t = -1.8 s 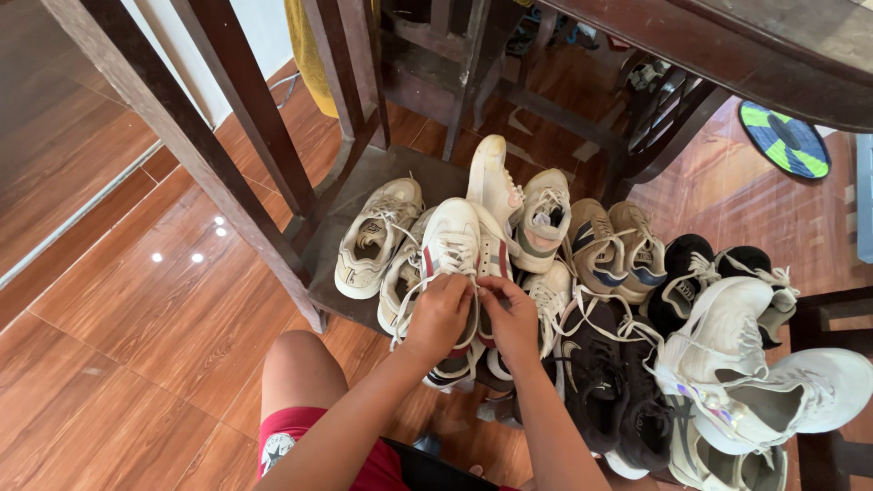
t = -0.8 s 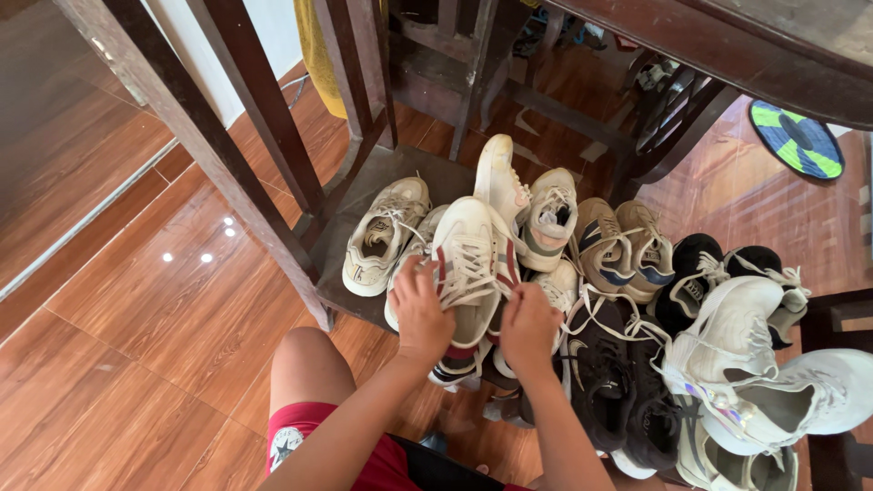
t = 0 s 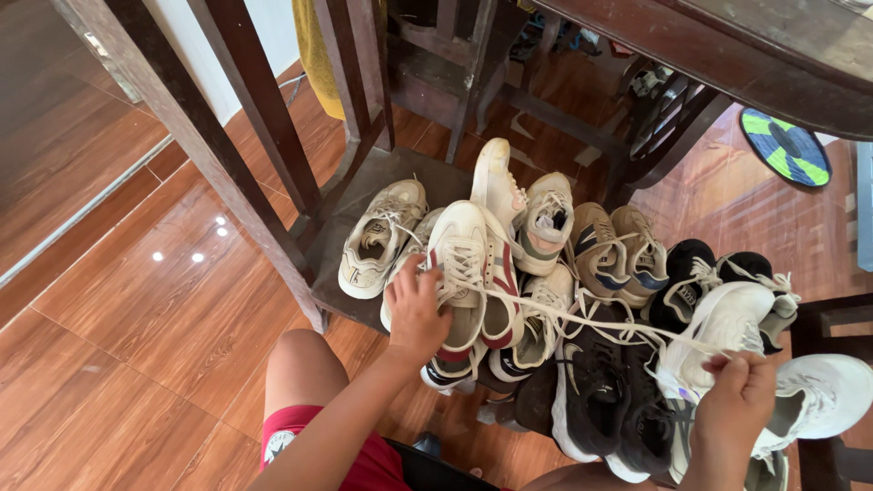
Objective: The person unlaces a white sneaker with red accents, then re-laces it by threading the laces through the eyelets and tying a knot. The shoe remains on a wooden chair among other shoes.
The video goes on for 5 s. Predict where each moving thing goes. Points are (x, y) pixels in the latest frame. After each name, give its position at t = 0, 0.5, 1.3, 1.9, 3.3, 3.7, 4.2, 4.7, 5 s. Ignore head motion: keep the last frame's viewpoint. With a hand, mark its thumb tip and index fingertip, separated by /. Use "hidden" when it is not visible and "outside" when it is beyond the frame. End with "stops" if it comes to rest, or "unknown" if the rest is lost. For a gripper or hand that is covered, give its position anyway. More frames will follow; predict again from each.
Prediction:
left hand: (446, 310)/(442, 277) (458, 296)/(458, 290) (445, 310)/(432, 286) (449, 287)/(441, 285) (362, 277)/(372, 269) (440, 297)/(440, 272) (436, 296)/(434, 291) (449, 315)/(451, 279) (461, 304)/(466, 279)
right hand: (740, 358)/(729, 360) (705, 337)/(698, 343) (495, 321)/(501, 294) (528, 270)/(520, 254) (550, 280)/(540, 279) (481, 303)/(484, 286) (503, 301)/(504, 311) (497, 266)/(493, 268) (502, 264)/(504, 262)

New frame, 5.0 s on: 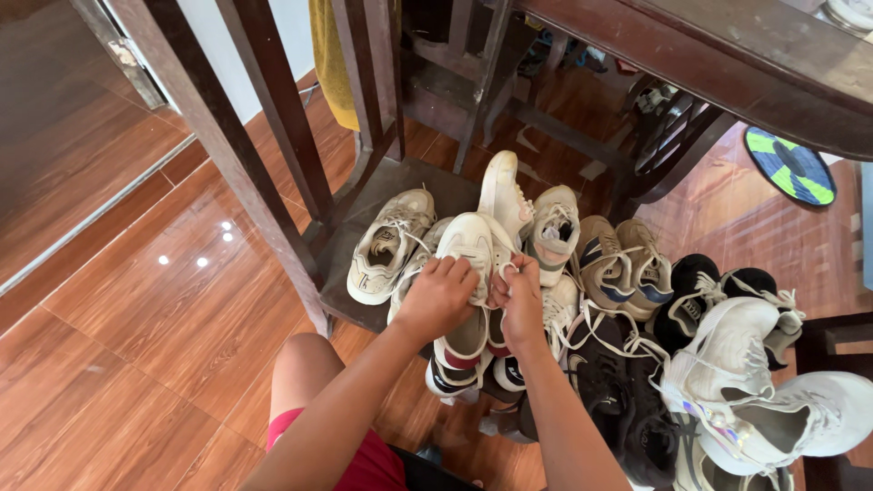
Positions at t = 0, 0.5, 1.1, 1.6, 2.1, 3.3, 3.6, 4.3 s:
left hand: (469, 307)/(474, 283) (451, 295)/(436, 292) (470, 283)/(474, 277) (472, 280)/(465, 264) (469, 283)/(460, 263) (434, 280)/(428, 271) (439, 282)/(445, 272) (431, 290)/(437, 292)
right hand: (509, 269)/(511, 267) (518, 254)/(515, 257) (486, 270)/(476, 264) (482, 279)/(473, 273) (480, 289)/(479, 283) (502, 300)/(513, 296) (503, 297)/(513, 296) (505, 288)/(505, 285)

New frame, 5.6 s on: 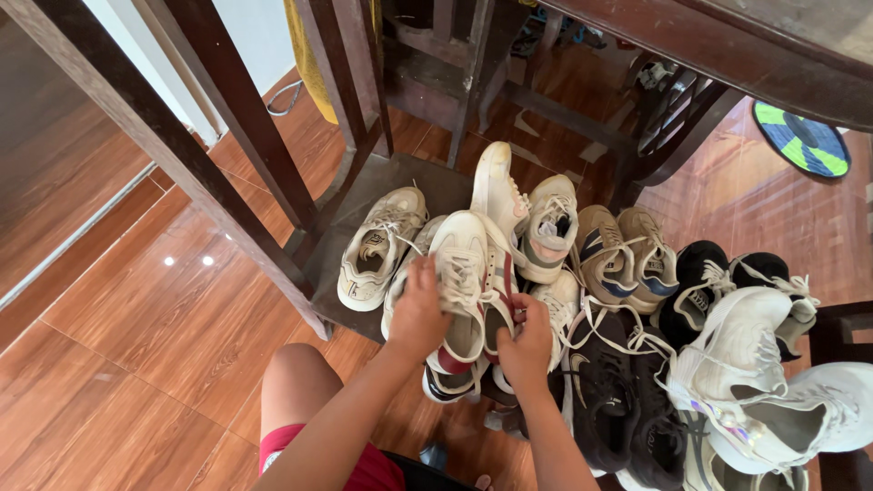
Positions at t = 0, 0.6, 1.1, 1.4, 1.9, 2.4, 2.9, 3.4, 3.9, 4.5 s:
white sneaker with red stripes: (460, 284) (447, 276) (445, 284) (306, 361) (209, 335) (211, 300) (272, 311) stops
white sneaker with red stripes: (498, 284) (497, 292) (494, 310) (484, 287) (480, 276) (480, 267) (490, 272) (503, 296) (503, 307) (507, 296)
white shoelace: (610, 325) (610, 325) (610, 325) (610, 325) (610, 325) (610, 325) (610, 325) (628, 332) (592, 304) (590, 327)
left hand: (437, 308)/(436, 260) (418, 282)/(421, 265) (402, 295)/(416, 271) (266, 326)/(289, 313) (165, 315)/(184, 302) (169, 285)/(170, 261) (426, 300)/(404, 272) (463, 294)/(472, 273) (464, 298)/(474, 281) (481, 318)/(496, 293)
right hand: (504, 328)/(512, 299) (509, 323)/(512, 299) (510, 321)/(511, 300) (510, 324)/(511, 301) (509, 324)/(511, 301) (507, 322)/(509, 300) (509, 315)/(512, 302) (560, 341)/(566, 320) (586, 312)/(581, 315) (538, 366)/(550, 346)

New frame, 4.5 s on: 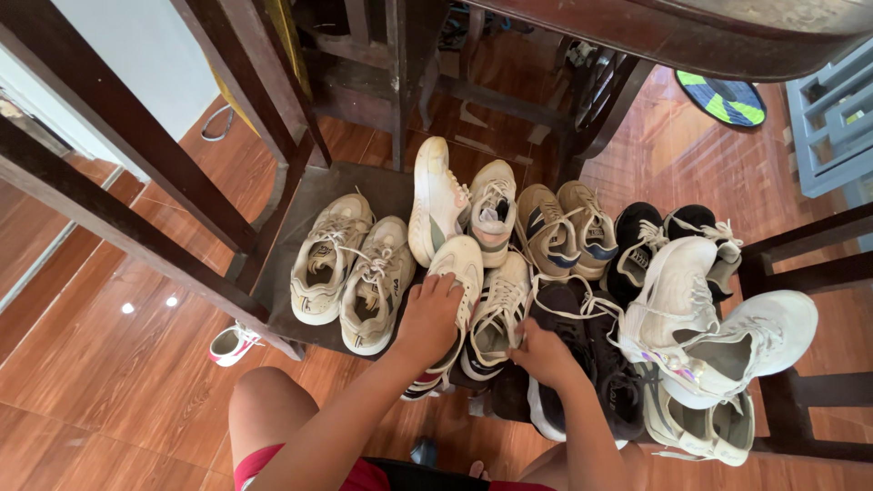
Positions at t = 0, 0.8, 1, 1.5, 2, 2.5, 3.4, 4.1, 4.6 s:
white shoelace: (552, 308) (530, 280) (540, 271) (536, 285) (505, 283) (456, 276) (445, 277) stops
left hand: (447, 316)/(458, 290) (427, 311)/(440, 277) (426, 309)/(438, 276) (430, 313)/(441, 273) (429, 290)/(436, 278) (435, 288)/(441, 275) (431, 284)/(437, 270) (436, 288)/(440, 279) (439, 284)/(442, 275)
right hand: (510, 354)/(520, 333) (529, 285)/(519, 290) (534, 283)/(535, 264) (549, 277)/(545, 265) (513, 281)/(502, 266) (469, 268)/(456, 270) (448, 291)/(452, 289) (450, 281)/(451, 282) (453, 277)/(455, 276)

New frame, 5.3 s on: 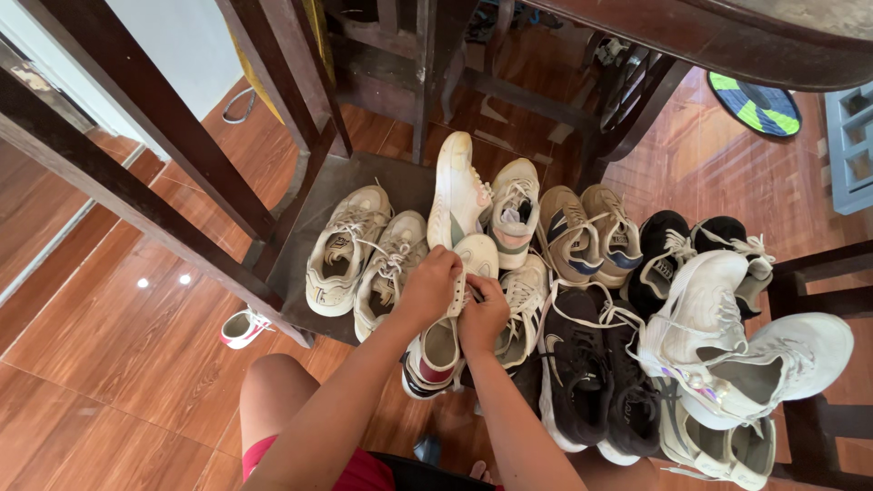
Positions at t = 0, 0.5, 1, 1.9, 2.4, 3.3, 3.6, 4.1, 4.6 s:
white sneaker with red stripes: (457, 303) (453, 301) (453, 306) (459, 313) (446, 286) (436, 308) (426, 307) (432, 313) (443, 317)
white shoelace: (461, 280) (435, 230) (449, 254) (503, 303) (499, 298) (474, 308) (497, 290) (537, 317) (624, 270)
white sneaker with black stripes: (521, 308) (521, 308) (521, 308) (521, 308) (522, 349) (501, 357) stops
left hand: (453, 267)/(454, 265) (406, 168)/(411, 171) (454, 205)/(451, 208) (464, 307)/(441, 276) (429, 261)/(424, 258) (425, 295)/(420, 265) (404, 292)/(392, 247) (415, 291)/(410, 269) (453, 287)/(446, 249)
right hand: (464, 288)/(467, 278) (435, 326)/(482, 286) (445, 326)/(438, 290) (514, 322)/(530, 303) (544, 338)/(568, 308) (477, 322)/(485, 298) (530, 309)/(529, 306) (560, 300)/(563, 302) (659, 236)/(652, 238)

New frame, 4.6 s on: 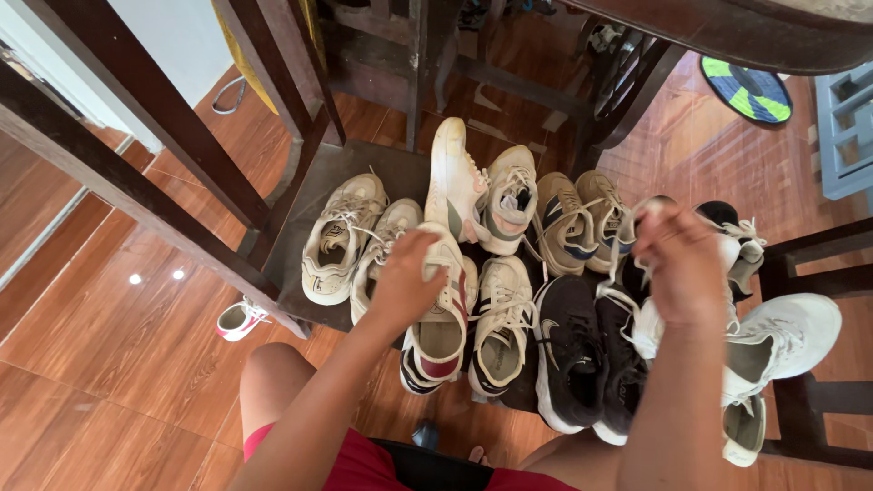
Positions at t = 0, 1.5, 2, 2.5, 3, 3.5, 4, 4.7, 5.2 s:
white shoelace: (617, 252) (474, 316) (489, 269) (558, 290) (462, 284) (425, 269) (426, 279) (434, 276) (437, 273)
left hand: (449, 271)/(442, 234) (267, 126)/(280, 130) (477, 304)/(472, 290) (502, 344)/(503, 344) (441, 292)/(418, 254) (410, 275)/(406, 242) (426, 286)/(423, 276) (428, 264)/(427, 258) (422, 262)/(420, 257)
right hand: (652, 218)/(645, 220) (558, 313)/(535, 312) (507, 259)/(475, 264) (617, 203)/(590, 205) (477, 253)/(474, 245) (434, 267)/(432, 262) (439, 269)/(437, 264) (441, 270)/(454, 259) (441, 271)/(451, 256)

